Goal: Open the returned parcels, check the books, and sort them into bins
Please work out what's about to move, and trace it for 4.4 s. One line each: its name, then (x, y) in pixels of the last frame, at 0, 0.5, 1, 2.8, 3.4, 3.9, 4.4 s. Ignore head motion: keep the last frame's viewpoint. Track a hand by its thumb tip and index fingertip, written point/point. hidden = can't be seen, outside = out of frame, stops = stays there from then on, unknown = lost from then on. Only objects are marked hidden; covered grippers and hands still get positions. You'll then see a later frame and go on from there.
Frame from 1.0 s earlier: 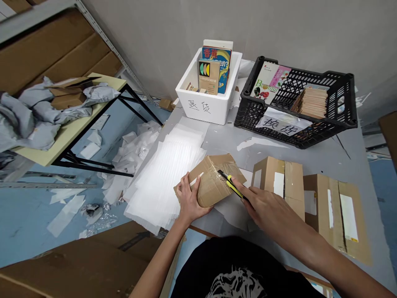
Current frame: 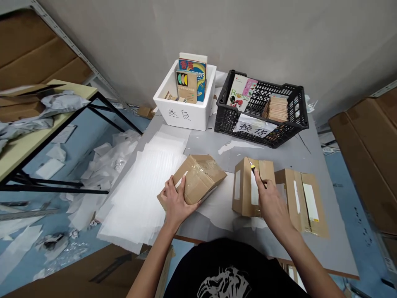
small taped cardboard box: (195, 180) (206, 178) (207, 179) (208, 180) (200, 178) (192, 179) (206, 184)
yellow and black utility knife: (256, 175) (260, 180) (263, 192) stops
left hand: (200, 198)/(185, 175) (222, 186)/(209, 166) (204, 182)/(199, 164) (204, 173)/(207, 163) (192, 161)/(191, 164) (174, 166)/(178, 167) (191, 185)/(200, 177)
right hand: (265, 195)/(255, 171) (250, 191)/(253, 180) (211, 178)/(229, 175) (211, 180)/(226, 176) (205, 179)/(230, 173) (211, 177)/(211, 170) (223, 174)/(230, 162)

